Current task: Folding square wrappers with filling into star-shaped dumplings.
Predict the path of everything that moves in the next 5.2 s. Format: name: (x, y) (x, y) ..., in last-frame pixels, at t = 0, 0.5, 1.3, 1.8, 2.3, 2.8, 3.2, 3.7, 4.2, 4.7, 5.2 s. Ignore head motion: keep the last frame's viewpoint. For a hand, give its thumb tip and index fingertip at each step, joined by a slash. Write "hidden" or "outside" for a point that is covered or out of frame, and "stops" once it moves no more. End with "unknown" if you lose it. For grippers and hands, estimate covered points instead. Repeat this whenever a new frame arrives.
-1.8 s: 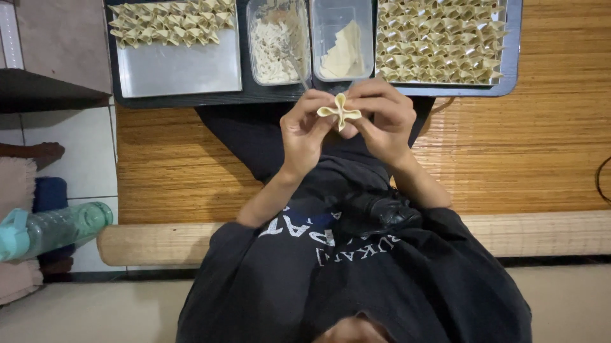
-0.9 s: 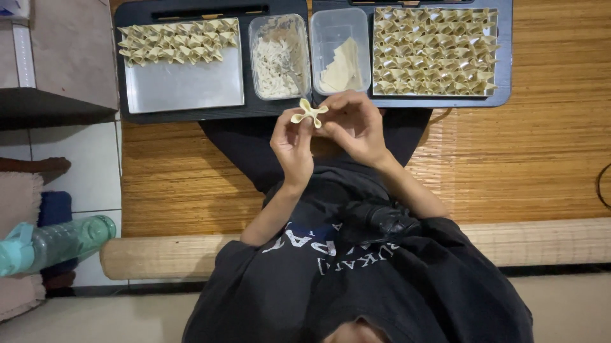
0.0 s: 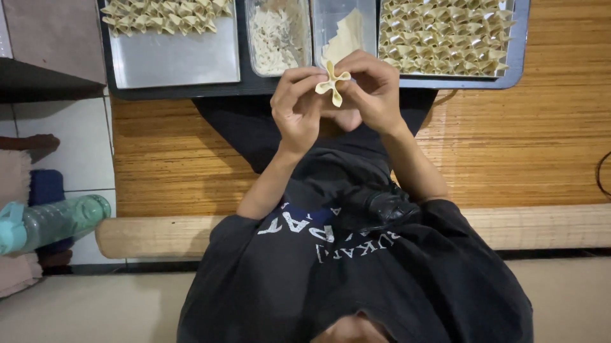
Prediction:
star-shaped dumpling: (332, 83) (320, 80) (323, 76) (316, 70) (316, 53) (311, 55) (285, 47) (280, 43) (238, 38) (226, 30) (223, 25)
left hand: (331, 92)/(326, 79) (319, 85)/(314, 78) (320, 81)/(298, 68) (313, 72)/(291, 62) (315, 59)/(295, 54) (309, 59)/(289, 47) (281, 52)/(262, 39) (279, 47)/(261, 40) (239, 46)/(224, 39) (229, 34)/(212, 21) (231, 35)/(208, 22)
right hand: (337, 86)/(337, 78) (330, 91)/(341, 68) (324, 78)/(325, 72) (320, 71)/(321, 62) (319, 70)/(324, 50) (317, 58)/(318, 53) (287, 53)/(290, 49) (287, 45)/(288, 41) (285, 49)/(281, 27) (263, 45)/(256, 33) (233, 23)/(230, 15)

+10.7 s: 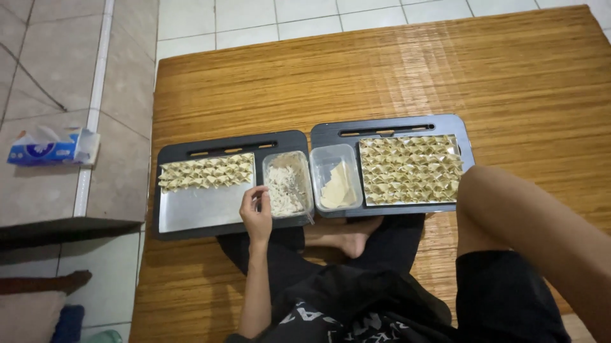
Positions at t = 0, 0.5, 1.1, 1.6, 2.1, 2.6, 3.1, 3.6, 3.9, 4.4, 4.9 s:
left hand: (265, 193)/(266, 189) (265, 192)/(265, 188) (270, 194)/(269, 188) (283, 177)/(283, 172) (289, 170)/(287, 162) (278, 175)/(276, 165) (292, 165)/(291, 156) (301, 153)/(308, 147) (294, 148)/(304, 141) (299, 147)/(306, 147) (312, 151)/(316, 149)

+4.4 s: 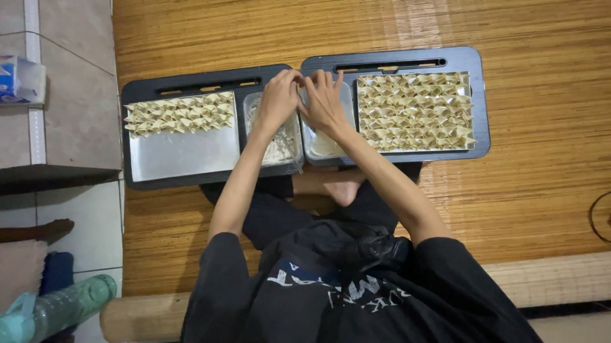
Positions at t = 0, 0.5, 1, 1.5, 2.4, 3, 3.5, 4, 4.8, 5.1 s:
small stack of square wrappers: hidden hidden hidden hidden hidden hidden hidden (270, 72) (305, 92) (314, 94)
left hand: (293, 83)/(303, 83) (309, 87)/(314, 85) (316, 107)/(316, 110) (319, 107)/(319, 109) (257, 133)/(258, 132) (323, 98)/(323, 95) (307, 89)/(311, 85) (259, 76)/(259, 65) (295, 91)/(292, 83) (305, 93)/(303, 85)
right hand: (296, 94)/(303, 87) (304, 92)/(313, 83) (308, 91)/(319, 80) (305, 89)/(315, 76) (307, 86)/(315, 75) (308, 88)/(316, 77) (307, 88)/(315, 77) (298, 88)/(303, 82) (301, 92)/(297, 78) (331, 64)/(322, 55)

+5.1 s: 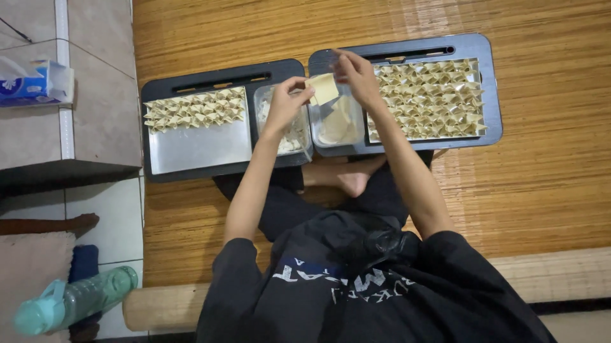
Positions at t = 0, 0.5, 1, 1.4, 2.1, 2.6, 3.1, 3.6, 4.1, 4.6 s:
small stack of square wrappers: (323, 90) (329, 95) (332, 94) (331, 93) (309, 102) stops
single square wrapper: hidden hidden hidden hidden hidden (276, 132) (253, 136) stops
metal fork: (304, 146) (304, 146) (304, 146) (304, 146) (304, 146) (304, 146) (292, 146) (286, 103) (283, 106) (290, 103)
left hand: (314, 89)/(312, 82) (317, 101)/(313, 84) (308, 143)/(309, 133) (303, 147)/(306, 140) (300, 145)/(304, 139) (274, 130)/(277, 116) (258, 139)/(247, 123) stops
right hand: (339, 60)/(330, 51) (332, 106)/(334, 83) (334, 105)/(332, 86) (335, 105)/(338, 89) (342, 91)/(333, 78) (297, 143)/(285, 129) (305, 151)/(293, 148) (289, 97)/(287, 95) (293, 93)/(289, 91) (313, 82)/(308, 85)

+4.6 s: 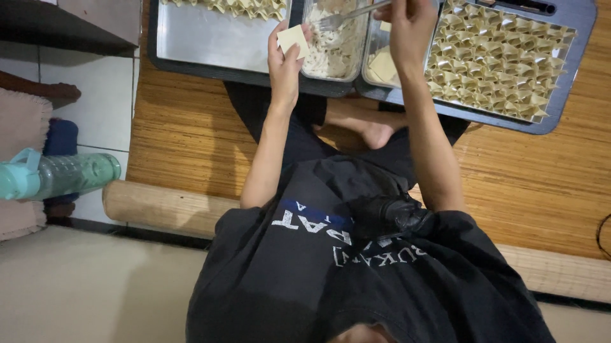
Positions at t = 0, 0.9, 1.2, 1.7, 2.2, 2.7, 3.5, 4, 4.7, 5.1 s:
single square wrapper: (292, 42) (327, 19) (330, 26) (323, 30) (299, 50) (301, 51) (302, 48) (322, 28) (302, 21) (313, 29)
metal fork: (353, 13) (374, 20) (378, 20) (377, 11) (364, 14) (352, 16) (362, 11) (371, 12) (351, 45) (342, 61)
left hand: (297, 49)/(287, 21) (310, 25)/outside (318, 34)/(329, 6) (309, 39)/(320, 17) (291, 53)/(295, 30) (293, 55)/(296, 33) (293, 52)/(297, 31) (303, 34)/(311, 9) (295, 33)/(290, 0) (300, 37)/(300, 10)
right hand: outside (427, 11)/(425, 9) (425, 8)/(422, 7) (453, 0)/(446, 0) outside (373, 4)/(367, 7) outside (443, 4)/(428, 13) (469, 1)/outside (352, 58)/(348, 57)

